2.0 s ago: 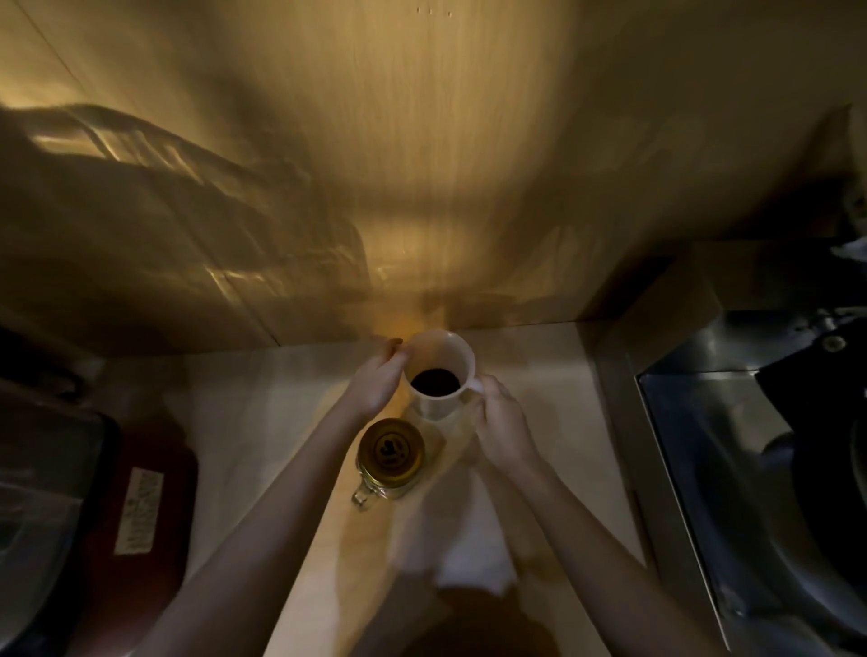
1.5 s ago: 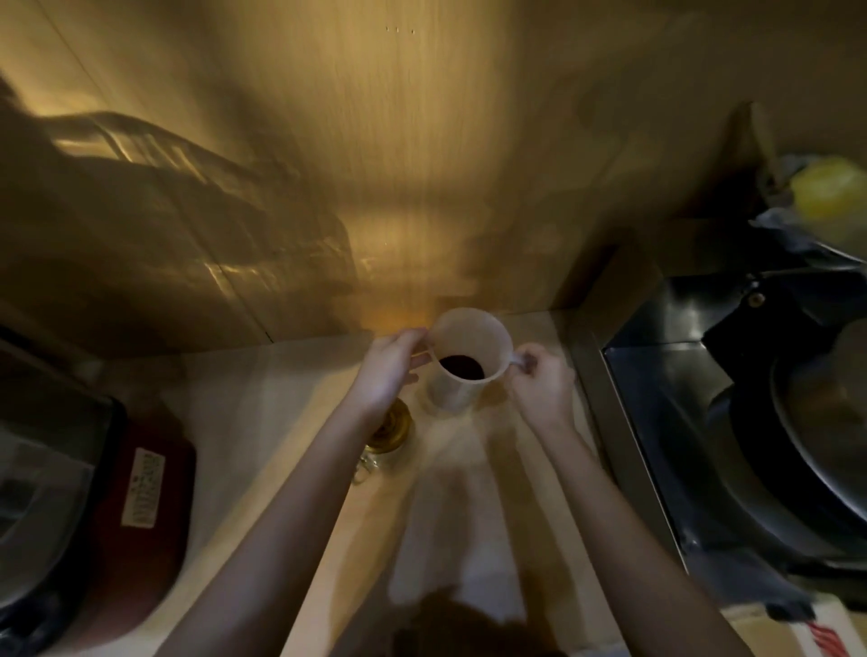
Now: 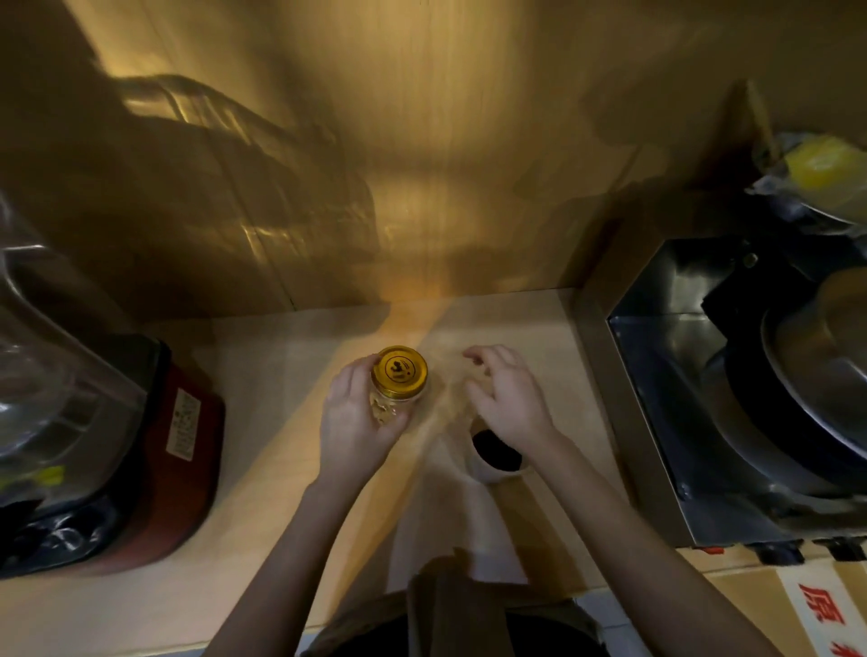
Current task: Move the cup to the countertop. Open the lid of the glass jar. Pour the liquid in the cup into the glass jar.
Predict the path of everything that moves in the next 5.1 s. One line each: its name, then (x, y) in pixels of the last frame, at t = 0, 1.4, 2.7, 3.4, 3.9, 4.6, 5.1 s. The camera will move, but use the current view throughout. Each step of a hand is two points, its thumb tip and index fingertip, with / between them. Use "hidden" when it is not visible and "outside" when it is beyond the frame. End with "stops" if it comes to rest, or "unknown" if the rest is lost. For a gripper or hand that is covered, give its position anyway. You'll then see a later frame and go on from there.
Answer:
translucent plastic measuring cup: (494, 454) (494, 454) (503, 443) (474, 393) (467, 393) (490, 351) (496, 260)
glass jar with handle: (394, 393) (399, 400) (400, 389) (401, 398) (404, 402) (391, 388) (395, 352)
gold metal jar lid: (400, 371) (447, 374) stops
left hand: (414, 404)/(378, 358) (419, 411)/(374, 374) (416, 417)/(378, 374) (356, 404)/(373, 404) (371, 414)/(392, 423) (351, 363)/(352, 383) (368, 292)/(366, 339)
right hand: (467, 376)/(465, 349) (452, 392)/(442, 347) (534, 434)/(532, 457) (505, 381)/(517, 408) (495, 382)/(501, 408) (528, 314)/(512, 349) (493, 189)/(527, 233)

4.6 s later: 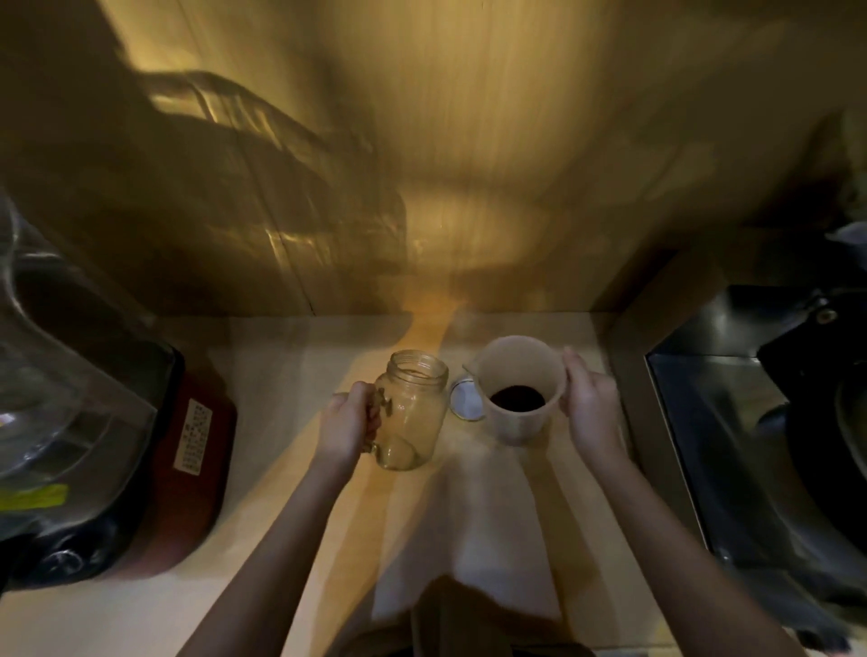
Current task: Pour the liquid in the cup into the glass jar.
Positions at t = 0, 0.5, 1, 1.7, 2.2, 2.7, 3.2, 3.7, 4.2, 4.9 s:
translucent plastic measuring cup: (519, 386) (543, 302) (525, 286) (511, 258) (503, 246) (504, 226) (509, 220) (513, 213) (511, 207) (518, 187)
glass jar with handle: (409, 412) (417, 388) (433, 371) (448, 364) (450, 355) (453, 349) stops
left hand: (370, 388)/(370, 413) (397, 325)/(391, 373) (400, 301)/(390, 368) (404, 302)/(395, 355) (403, 297)/(409, 341) (406, 291)/(411, 337) (409, 288)/(416, 329) (406, 284)/(417, 324) (410, 280)/(425, 319) (415, 287)/(418, 329)
right hand: (565, 351)/(544, 386) (544, 223)/(581, 277) (480, 192)/(550, 239) (468, 160)/(535, 209) (451, 137)/(531, 186) (450, 133)/(527, 177) (449, 130)/(527, 178) (449, 131)/(525, 175) (446, 136)/(518, 179) (446, 136)/(514, 174)

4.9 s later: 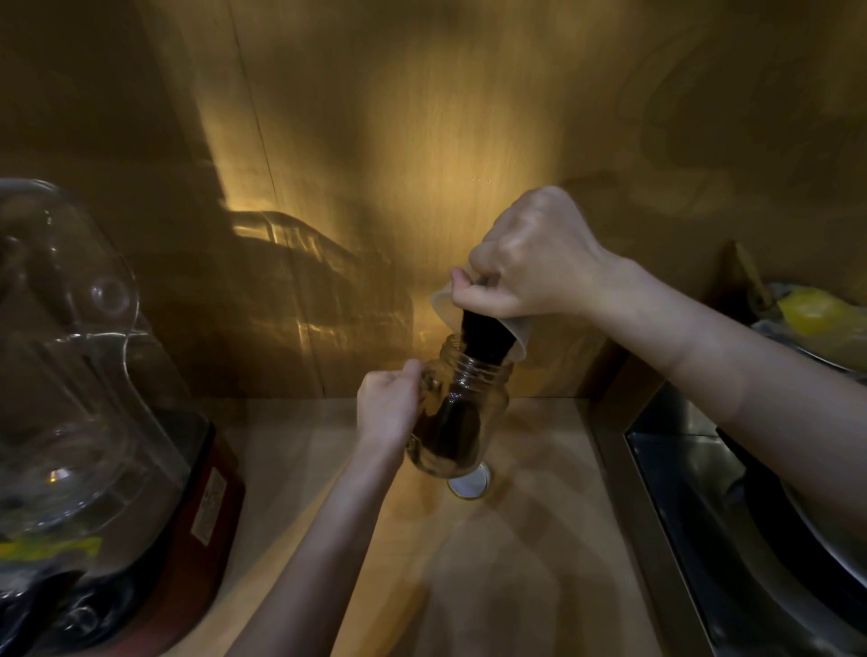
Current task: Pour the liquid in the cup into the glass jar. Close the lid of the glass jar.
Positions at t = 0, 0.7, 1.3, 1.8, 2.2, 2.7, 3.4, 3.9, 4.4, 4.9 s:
translucent plastic measuring cup: (497, 290) (506, 277) (511, 267) (510, 261) (507, 252) (501, 249) (485, 250) (498, 330) (468, 385) (433, 399)
glass jar with handle: (458, 409) (465, 406) (470, 408) (471, 407) (470, 403) (469, 405) (463, 407) (403, 431) (413, 461) (419, 494)
left hand: (424, 362)/(426, 394) (430, 361)/(429, 388) (437, 360)/(436, 389) (436, 359)/(432, 384) (434, 356)/(433, 377) (431, 358)/(425, 384) (425, 359)/(422, 383) (350, 388)/(368, 410) (369, 446)/(379, 451) (383, 489)/(396, 504)
right hand: (450, 259)/(495, 282) (459, 258)/(503, 279) (460, 259)/(500, 278) (458, 262)/(508, 279) (455, 266)/(504, 280) (454, 266)/(510, 281) (441, 289)/(491, 294) (519, 274)/(528, 308) (501, 374)/(507, 385) (464, 387)/(466, 413)

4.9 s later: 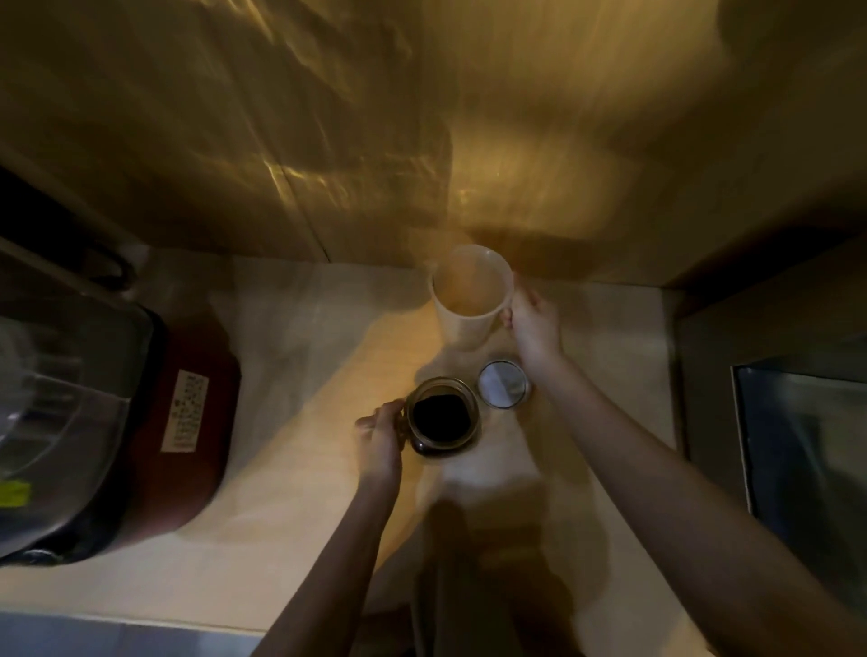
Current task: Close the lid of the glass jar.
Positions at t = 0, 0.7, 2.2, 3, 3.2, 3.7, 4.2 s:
glass jar with handle: (440, 416) (442, 426) (428, 438) (429, 440) (437, 438) (431, 436) (429, 439)
gold metal jar lid: (503, 383) (503, 383) (440, 425) (435, 422) (443, 429) (442, 422) (441, 420)
left hand: (397, 401)/(411, 429) (398, 401)/(414, 427) (457, 478)/(432, 393) (460, 474)/(434, 389) (461, 480)/(435, 391) stops
right hand: (516, 277)/(515, 319) (543, 326)/(539, 328) (434, 472)/(407, 395) (394, 436)/(450, 390) (427, 419)/(490, 418) (443, 460)/(428, 364) (432, 465)/(429, 378)

